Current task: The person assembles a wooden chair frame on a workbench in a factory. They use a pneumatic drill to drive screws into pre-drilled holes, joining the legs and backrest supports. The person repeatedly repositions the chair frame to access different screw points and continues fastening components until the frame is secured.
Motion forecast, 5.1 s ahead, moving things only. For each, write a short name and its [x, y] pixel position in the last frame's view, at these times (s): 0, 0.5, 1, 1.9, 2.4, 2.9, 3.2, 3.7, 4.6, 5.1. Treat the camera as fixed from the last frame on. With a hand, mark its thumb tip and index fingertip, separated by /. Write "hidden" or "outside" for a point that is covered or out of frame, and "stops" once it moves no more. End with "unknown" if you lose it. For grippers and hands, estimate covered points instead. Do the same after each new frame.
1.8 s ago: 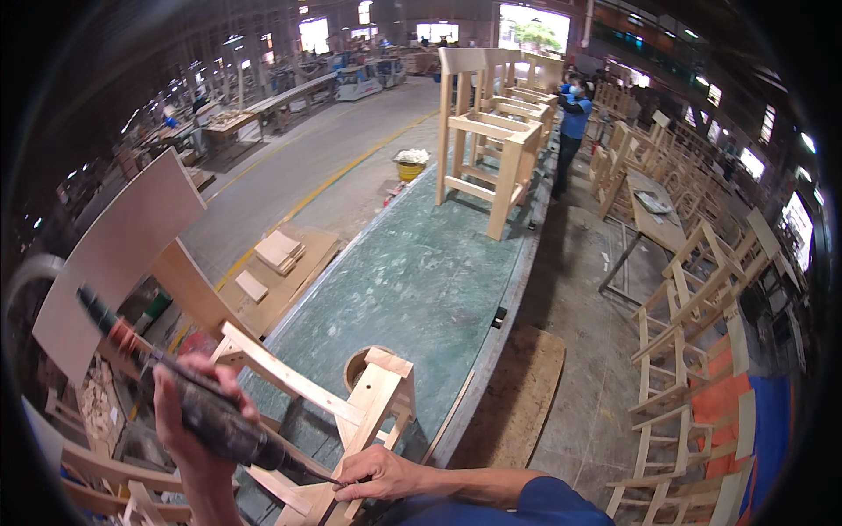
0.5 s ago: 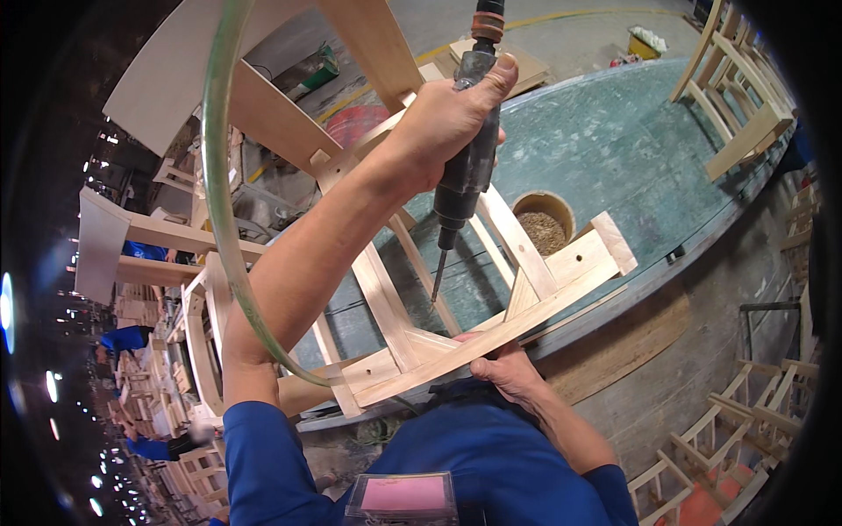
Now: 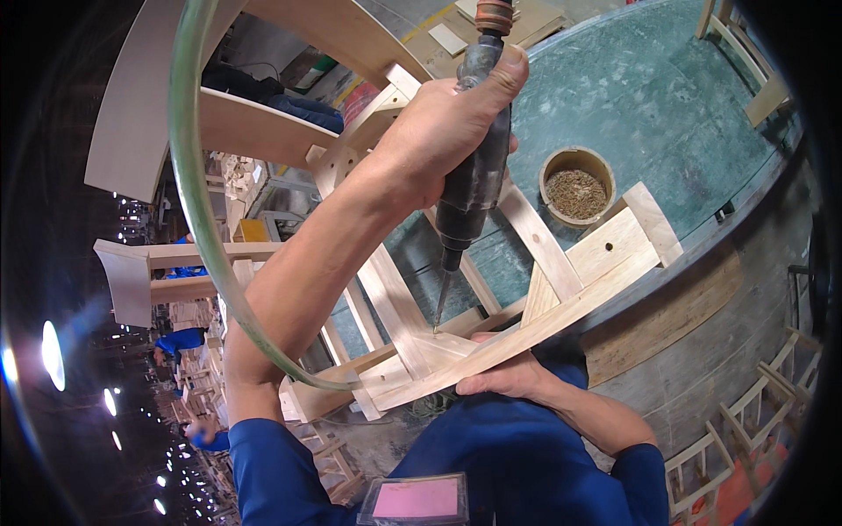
pneumatic drill with air hose: [476, 164] [488, 169] [531, 192] [562, 138] [158, 425] [333, 479] [332, 454] [337, 462] [350, 462] [351, 458]
long thin wooden stick: [617, 297] [617, 297] [617, 297] [617, 297] [610, 291] [640, 238] [663, 189] [693, 71] [471, 142] [456, 143]
left hand: [525, 57]/[510, 119] [543, 65]/[519, 130] [611, 135]/[572, 176] [626, 160]/[572, 183] [92, 414]/[122, 346] [301, 495]/[312, 449] [314, 469]/[331, 426] [351, 487]/[366, 434] [367, 487]/[376, 433] [363, 484]/[371, 436]
right hand: [456, 390]/[457, 367] [452, 391]/[456, 369] [451, 385]/[455, 365] [458, 374]/[453, 344] [554, 310]/[562, 313] [599, 293]/[603, 302] [626, 288]/[623, 292] [730, 226]/[732, 212] [510, 156]/[534, 148] [501, 160]/[518, 154]

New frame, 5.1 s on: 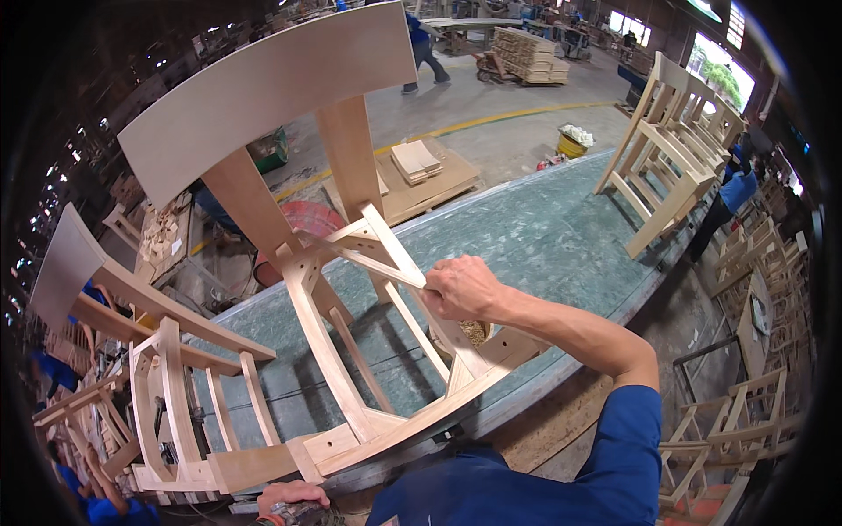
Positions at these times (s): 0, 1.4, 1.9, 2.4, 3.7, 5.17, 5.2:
pneumatic drill with air hose: [300, 514] [303, 515] [293, 519] [298, 523] hidden [240, 519] [238, 518]
long thin wooden stick: [401, 276] [398, 270] [405, 280] [402, 276] [426, 288] [348, 357] [348, 359]
left hand: outside/[319, 492] outside/[320, 490] outside/[319, 493] outside/[322, 495] [339, 506]/[337, 458] outside/[261, 502] outside/[259, 501]
right hand: [431, 292]/[441, 290] [420, 288]/[436, 286] [431, 296]/[445, 292] [428, 291]/[443, 288] [422, 287]/[431, 283] [346, 333]/[341, 358] [344, 334]/[340, 358]

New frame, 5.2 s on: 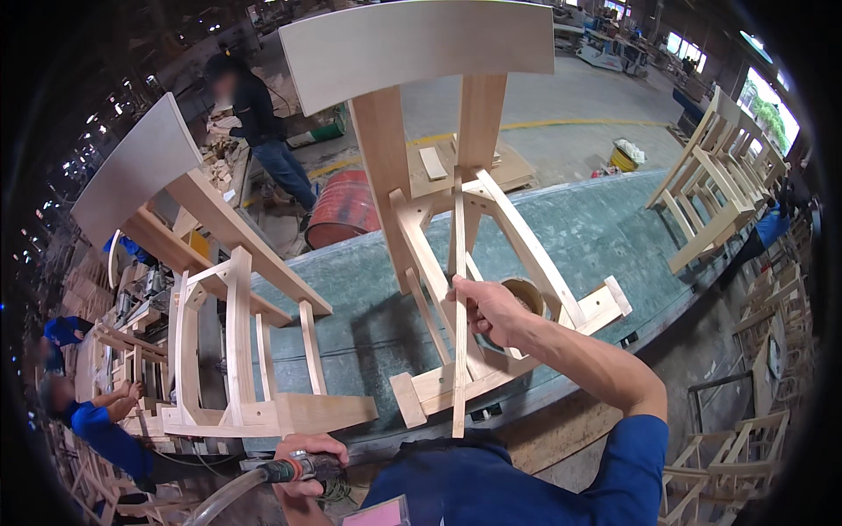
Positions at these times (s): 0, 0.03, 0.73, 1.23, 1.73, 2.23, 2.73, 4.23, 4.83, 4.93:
pneumatic drill with air hose: [311, 467] [308, 465] [321, 471] [328, 473] [385, 468] [361, 460] [360, 459] [384, 449] [393, 446] [391, 446]
long thin wooden stick: [460, 300] [460, 302] [445, 307] [444, 309] [444, 309] [423, 317] [428, 316] [425, 293] [567, 301] [613, 314]
left hand: [320, 493]/[338, 448] [317, 492]/[335, 447] [333, 501]/[358, 457] [337, 506]/[369, 462] [404, 489]/[414, 433] [381, 480]/[386, 437] [382, 480]/[389, 433] [407, 462]/[415, 447] [412, 440]/[413, 425] [410, 437]/[411, 421]
right hand: [461, 278]/[451, 302] [459, 278]/[449, 301] [445, 276]/[470, 289] [444, 276]/[464, 293] [440, 274]/[461, 289] [427, 433]/[429, 403] [427, 423]/[428, 414] [413, 336]/[433, 334] [531, 382]/[528, 383] [558, 382]/[553, 386]

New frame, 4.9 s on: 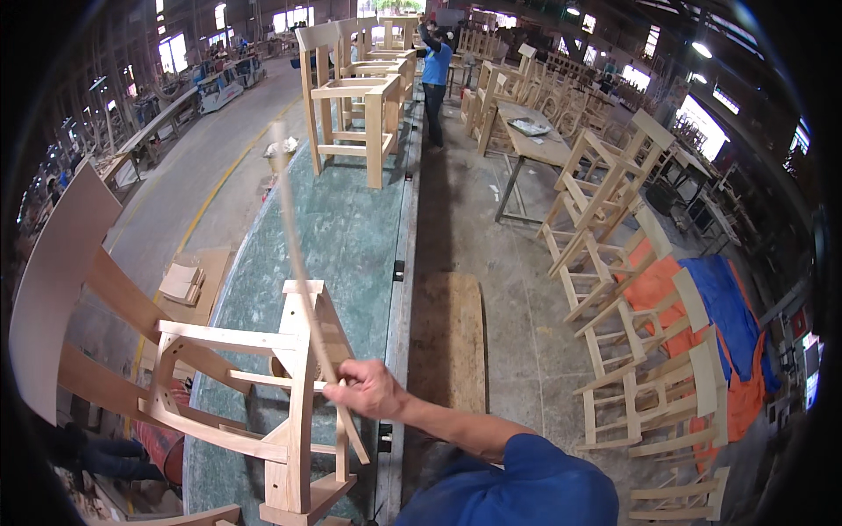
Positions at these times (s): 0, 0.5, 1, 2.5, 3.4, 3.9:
pneumatic drill with air hose: [371, 523] outside outside hidden outside outside
long thin wooden stick: [307, 302] [393, 344] [395, 377] [379, 419] hidden hidden
left hand: [368, 505]/[354, 498] [365, 520]/[350, 518] outside [360, 505]/[350, 504] outside outside
right hand: [329, 390]/[337, 392] [388, 394]/[390, 395] [388, 412]/[393, 417] [386, 475]/[380, 469] [375, 471]/[376, 469] [385, 477]/[384, 476]

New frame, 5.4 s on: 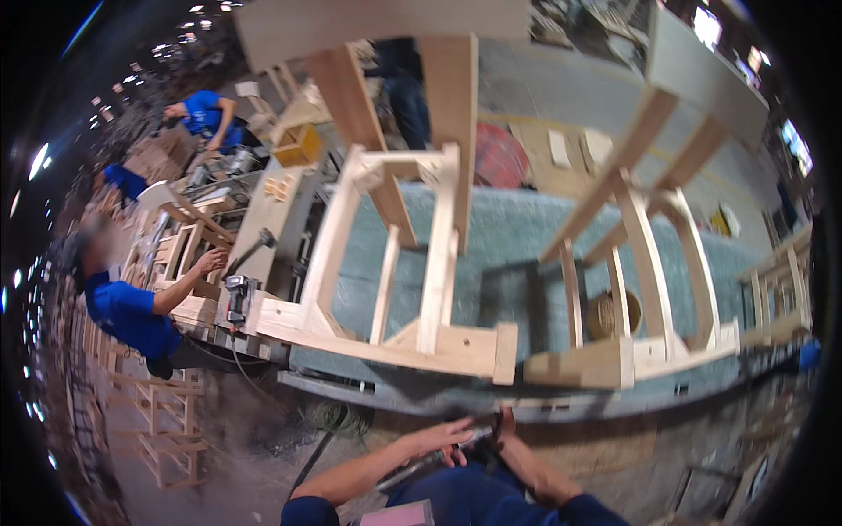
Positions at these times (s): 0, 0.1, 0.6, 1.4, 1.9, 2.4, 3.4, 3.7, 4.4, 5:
pneumatic drill with air hose: [441, 454] [436, 451] [388, 452] [392, 377] hidden hidden hidden [397, 386] stops
long thin wooden stick: [559, 402] [559, 402] [559, 402] [687, 406] [534, 272] [526, 230] [488, 234] [466, 250] [465, 252] [715, 425]
left hand: [473, 437]/[473, 421] [461, 449]/[458, 415] [404, 457]/[392, 429] [380, 392]/[380, 380] [379, 384]/[389, 372] [398, 381]/[408, 374] [393, 391]/[404, 376] [385, 391]/[396, 380] stops
right hand: [500, 400]/[480, 398] [487, 400]/[478, 405] [531, 396]/[532, 414] [623, 441]/[625, 444] [569, 346]/[577, 337] [552, 290]/[560, 295] [507, 276]/[525, 277] [478, 282]/[495, 287] [476, 289]/[488, 293] [668, 410]/[661, 415]

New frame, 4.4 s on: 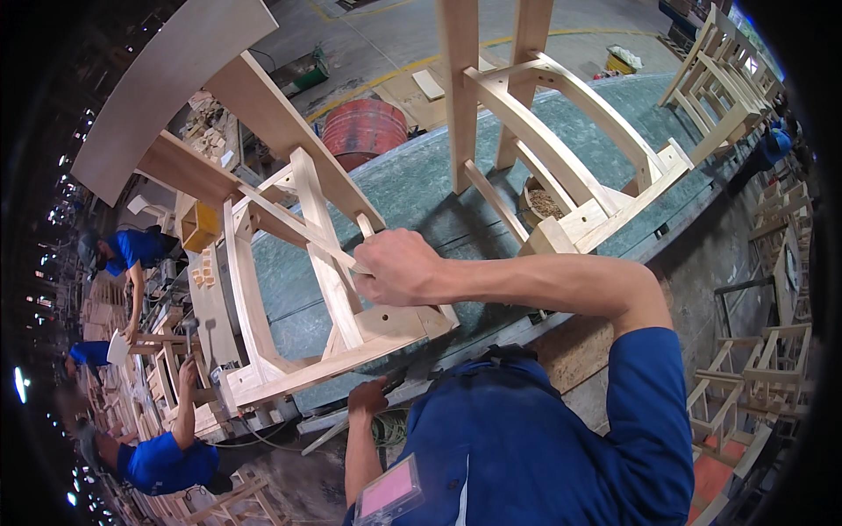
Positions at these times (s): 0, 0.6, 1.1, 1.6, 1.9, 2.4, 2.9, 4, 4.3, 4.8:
pneumatic drill with air hose: [387, 387] [384, 383] [390, 382] [397, 387] [398, 399] [415, 430] [389, 409] hidden hidden hidden
long thin wooden stick: [335, 252] [701, 251] [568, 309] [540, 323] [523, 331] hidden hidden hidden hidden hidden
left hand: [381, 397]/[385, 383] [381, 393]/[386, 378] [389, 395]/[389, 374] [405, 401]/[395, 378] [407, 407]/[395, 399] [405, 428]/[422, 430] [399, 421]/[375, 396] [405, 397]/[407, 384] [403, 397]/[404, 383] [399, 410]/[398, 397]
right hand: [364, 278]/[380, 272] [644, 262]/[641, 270] [541, 314]/[535, 320] [515, 329]/[511, 335] [516, 346]/[514, 346] [445, 362]/[438, 368] [401, 362]/[403, 361] [377, 367]/[386, 367] [373, 363]/[385, 363] [368, 340]/[383, 341]

